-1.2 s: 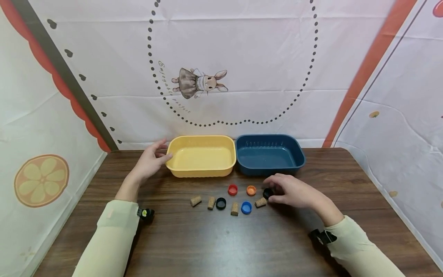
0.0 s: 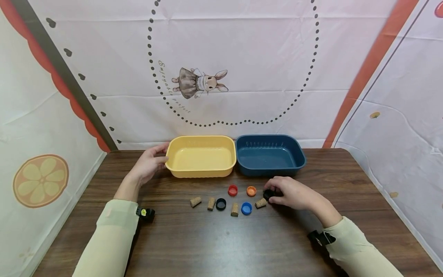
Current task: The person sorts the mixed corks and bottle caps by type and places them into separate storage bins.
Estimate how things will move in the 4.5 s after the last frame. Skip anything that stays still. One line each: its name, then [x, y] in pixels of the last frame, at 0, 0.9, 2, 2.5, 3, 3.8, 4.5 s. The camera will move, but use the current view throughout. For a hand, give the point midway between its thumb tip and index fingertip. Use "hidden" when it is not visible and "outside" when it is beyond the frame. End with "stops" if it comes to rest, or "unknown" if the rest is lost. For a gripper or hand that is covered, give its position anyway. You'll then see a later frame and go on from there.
black bottle cap: [268, 195] [264, 183] [237, 161] [221, 156] [213, 162] stops
right hand: [265, 196] [261, 185] [233, 163] [216, 158] [211, 155] [235, 156] [263, 171]

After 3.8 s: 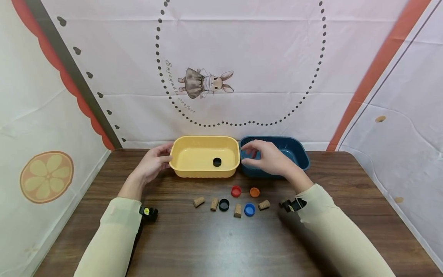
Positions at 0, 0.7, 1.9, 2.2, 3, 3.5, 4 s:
brown cork: [286, 202] [286, 202] [286, 202] [286, 201] [286, 201] [287, 193] [283, 180]
right hand: [239, 156] [267, 172] [284, 198] [284, 201] [286, 203] [285, 195] [282, 182]

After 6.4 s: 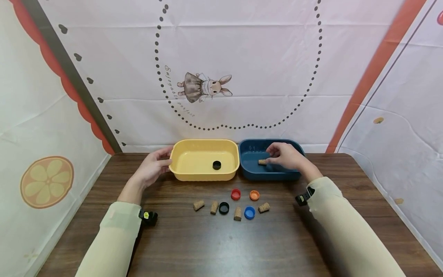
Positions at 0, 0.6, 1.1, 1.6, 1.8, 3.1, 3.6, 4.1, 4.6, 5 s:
brown cork: [264, 208] [264, 208] [264, 208] [264, 208] [264, 208] [264, 207] [264, 206] [267, 198] [271, 184] [275, 170]
right hand: [264, 157] [266, 156] [265, 161] [265, 173] [266, 180] [263, 208] [264, 208] [266, 199] [271, 184] [274, 172]

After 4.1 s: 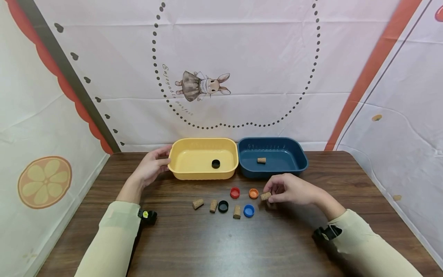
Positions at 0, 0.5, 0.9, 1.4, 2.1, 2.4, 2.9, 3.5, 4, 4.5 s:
brown cork: [266, 196] [270, 182] [273, 169] [276, 160] [277, 156] [276, 154] [276, 161] stops
right hand: [265, 198] [270, 183] [273, 170] [275, 162] [276, 157] [275, 157] [275, 156] [275, 155] [275, 155] [272, 159]

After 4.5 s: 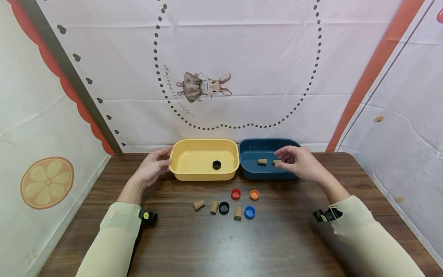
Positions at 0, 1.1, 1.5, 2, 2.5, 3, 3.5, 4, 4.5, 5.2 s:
orange bottle cap: [254, 195] [254, 195] [254, 195] [254, 195] [254, 195] [254, 194] [253, 190] [249, 180] [243, 167] [237, 157]
right hand: [273, 160] [259, 185] [255, 191] [252, 194] [251, 198] [251, 196] [249, 193] [245, 182] [239, 169] [233, 158]

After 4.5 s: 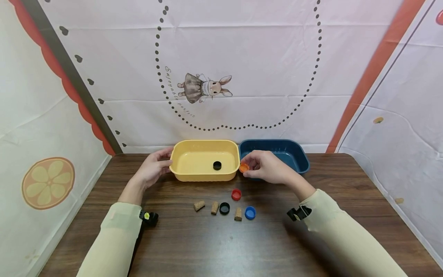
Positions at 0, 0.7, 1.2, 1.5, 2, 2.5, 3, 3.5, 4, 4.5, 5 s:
orange bottle cap: [244, 168] [238, 158] [232, 153] [230, 151] [228, 163] stops
right hand: [240, 169] [233, 159] [228, 154] [225, 153] [225, 151] [228, 151] [231, 154] [234, 159] [239, 169] [244, 184] [246, 198]

